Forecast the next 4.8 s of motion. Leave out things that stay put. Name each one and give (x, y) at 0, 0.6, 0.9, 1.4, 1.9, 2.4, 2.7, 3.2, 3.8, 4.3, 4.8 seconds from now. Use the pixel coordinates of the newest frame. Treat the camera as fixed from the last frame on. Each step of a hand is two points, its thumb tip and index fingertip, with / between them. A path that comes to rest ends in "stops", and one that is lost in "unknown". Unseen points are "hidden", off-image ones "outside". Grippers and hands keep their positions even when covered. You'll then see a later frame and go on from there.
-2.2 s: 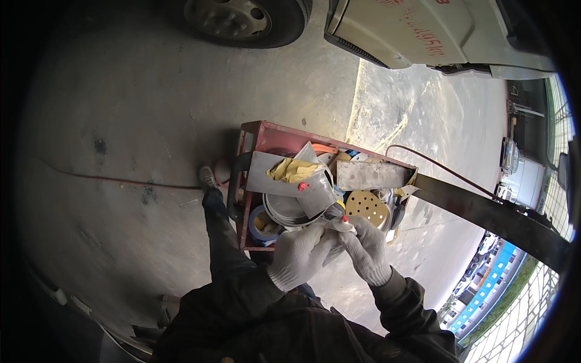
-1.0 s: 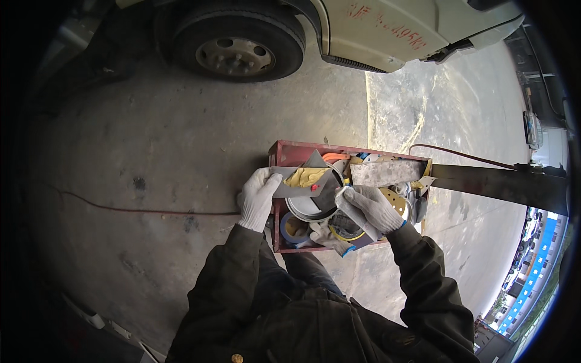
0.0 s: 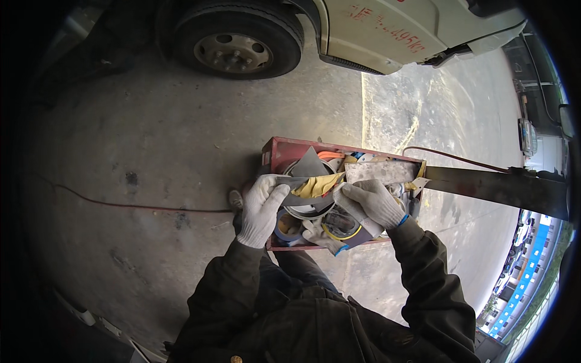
metal mixing plate with yellow putty: (307, 189) (293, 183) (255, 196) (237, 205) (228, 220) (248, 259) (304, 287) (364, 317) (447, 291) (481, 256) (511, 188)
silver hardener tube with red tip: (357, 213) (367, 217) (387, 189) (345, 168) (345, 168) (345, 168) (345, 168) (345, 168) (345, 168) hidden hidden
plain gray metal scraper: (310, 166) (310, 166) (310, 166) (310, 166) (299, 169) (371, 221) (382, 297) (391, 320) (449, 296) (496, 264) (524, 202)
left hand: (285, 187)/(287, 180) (269, 182)/(273, 176) (227, 198)/(234, 187) (208, 215)/(210, 206) (200, 240)/(202, 221) (224, 289)/(223, 270) (285, 312)/(289, 296) (366, 334)/(370, 324) (446, 303)/(446, 297) (493, 247)/(490, 248) (520, 183)/(518, 186)
right hand: (344, 189)/(341, 198) (365, 212)/(360, 204) (395, 184)/(390, 188) (350, 180)/(347, 179) (299, 191)/(310, 166) (374, 230)/(376, 209) (395, 292)/(386, 278) (403, 313)/(397, 308) (452, 292)/(450, 289) (492, 267)/(495, 260) (518, 206)/(523, 202)

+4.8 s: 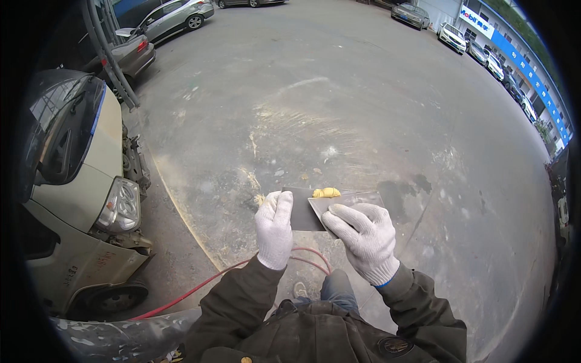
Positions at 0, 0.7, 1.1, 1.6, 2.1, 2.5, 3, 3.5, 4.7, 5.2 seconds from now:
metal mixing plate with yellow putty: (305, 208) (263, 76) (235, 61) (202, 51) (180, 52) (170, 59) (154, 65) (144, 65) stops
plain gray metal scraper: (343, 203) (274, 60) (240, 41) (207, 40) (182, 41) (170, 44) (154, 54) (144, 56) (146, 60) (142, 58)
left hand: (284, 192)/(293, 197) (249, 74)/(253, 77) (222, 63)/(224, 65) (189, 53)/(192, 55) (173, 54)/(175, 56) (164, 61)/(165, 63) (145, 70)/(147, 70) (138, 68)/(140, 69) (136, 72)/(137, 75) (137, 73)/(138, 74)
right hand: (336, 234)/(329, 217) (284, 67)/(274, 59) (248, 41)/(243, 35) (213, 39)/(206, 38) (191, 42)/(185, 41) (177, 43)/(172, 41) (158, 53)/(152, 53) (152, 56)/(146, 56) (152, 59)/(147, 59) (147, 56)/(143, 56)

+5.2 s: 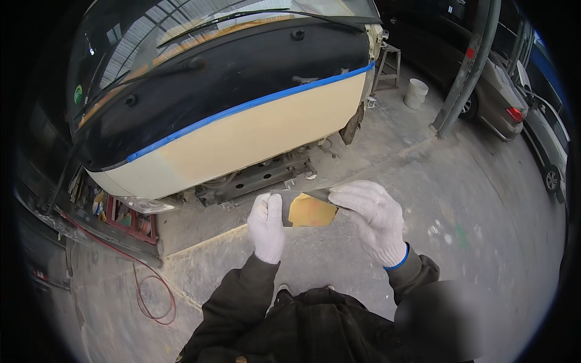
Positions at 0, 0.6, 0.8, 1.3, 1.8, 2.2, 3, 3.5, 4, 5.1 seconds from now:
metal mixing plate with yellow putty: (307, 209) (301, 206) (296, 200) (339, 206) (300, 212) (294, 204) (306, 216) (304, 206) (316, 211) (292, 198)
plain gray metal scraper: (324, 196) (363, 189) (342, 202) (362, 185) (332, 195) (324, 210) (337, 206) (328, 198) (326, 194) (311, 210)
left hand: (273, 196)/(281, 197) (265, 192)/(273, 193) (262, 193)/(272, 193) (312, 223)/(310, 222) (271, 201)/(278, 204) (267, 198)/(274, 200) (276, 197)/(284, 197) (279, 196)/(284, 195) (284, 199)/(291, 197) (269, 194)/(272, 192)
right hand: (342, 216)/(332, 201) (369, 179)/(360, 176) (351, 183)/(343, 182) (369, 183)/(362, 175) (343, 211)/(333, 201) (325, 238)/(311, 223) (344, 212)/(336, 199) (332, 227)/(317, 212) (341, 210)/(330, 194) (325, 229)/(312, 218)

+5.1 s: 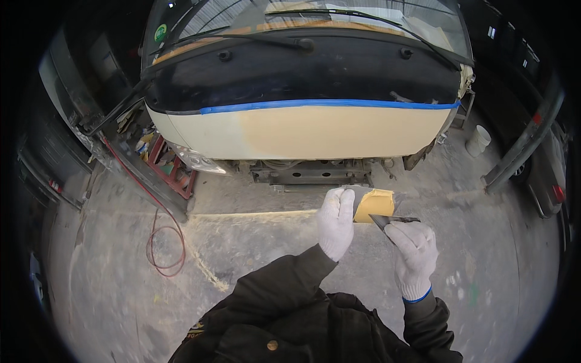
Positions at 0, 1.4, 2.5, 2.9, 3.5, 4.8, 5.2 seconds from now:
metal mixing plate with yellow putty: (369, 205) (376, 212) (386, 205) (384, 231) (383, 206) (381, 215) (375, 209)
plain gray metal scraper: (389, 221) (404, 221) (403, 218) (410, 218) (399, 224) (437, 219) (403, 225)
left hand: (350, 194)/(351, 193) (358, 195)/(362, 199) (363, 194)/(368, 198) (364, 204)/(369, 206) (363, 191)/(366, 194) (358, 191)/(365, 193) (354, 191)/(358, 194)
right hand: (393, 243)/(389, 229) (403, 245)/(403, 227) (391, 244)/(388, 228) (416, 235)/(416, 218) (393, 248)/(389, 233) (443, 223)/(439, 213) (415, 211)/(409, 207)

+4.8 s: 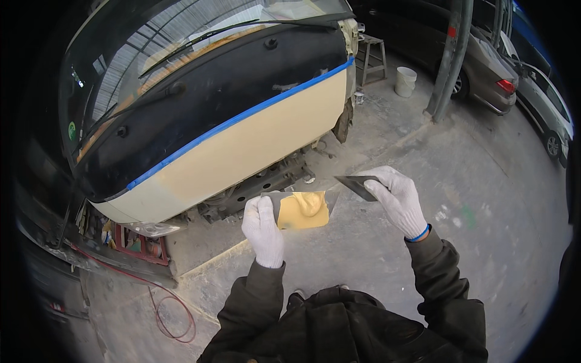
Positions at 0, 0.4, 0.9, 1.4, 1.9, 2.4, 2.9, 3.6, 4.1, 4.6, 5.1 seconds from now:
metal mixing plate with yellow putty: (299, 210) (289, 207) (325, 199) (306, 215) (298, 199) (295, 194) (307, 210) (302, 195) (311, 214) (308, 198) (310, 205)
plain gray metal scraper: (359, 186) (328, 208) (348, 179) (339, 203) (322, 214) (320, 200) (334, 192) (322, 211) (343, 199) (332, 202) (323, 192)
left hand: (264, 199)/(273, 197) (258, 202)/(266, 202) (299, 217)/(301, 217) (273, 198)/(280, 200) (267, 196)/(274, 196) (265, 194)/(272, 191) (274, 195)/(281, 194) (274, 194)/(279, 192) (281, 196)/(288, 196) stops
right hand: (366, 187)/(358, 179) (333, 189)/(327, 188) (357, 166)/(349, 160) (344, 207)/(334, 197) (331, 234)/(313, 223) (330, 222)/(317, 211) (346, 200)/(336, 189) (328, 233)/(309, 223) (350, 204)/(340, 194) (337, 227)/(319, 213) (339, 210)/(328, 195)

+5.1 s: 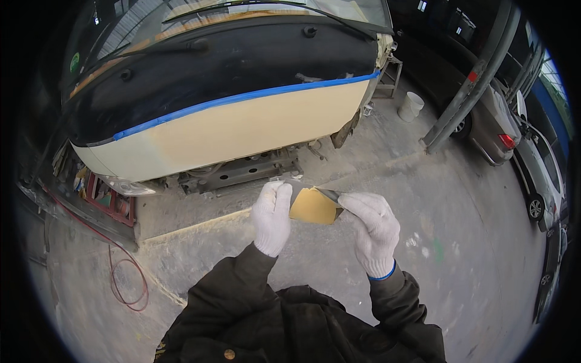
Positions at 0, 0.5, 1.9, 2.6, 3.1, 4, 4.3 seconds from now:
metal mixing plate with yellow putty: (310, 205) (297, 207) (307, 214) (306, 198) (316, 219) (313, 196) (324, 213)
plain gray metal scraper: (333, 196) (358, 198) (340, 206) (320, 219) (345, 209) (331, 216) (351, 195)
left hand: (283, 187)/(289, 188) (268, 190)/(274, 189) (281, 192)/(284, 194) (275, 187)/(280, 189) (290, 195)/(295, 198) (287, 185)/(292, 187) (298, 191)/(302, 193)
right hand: (344, 218)/(338, 201) (364, 200)/(358, 190) (347, 217)/(340, 204) (318, 244)/(306, 229) (352, 218)/(345, 204) (328, 239)/(316, 226) (357, 208)/(353, 191)

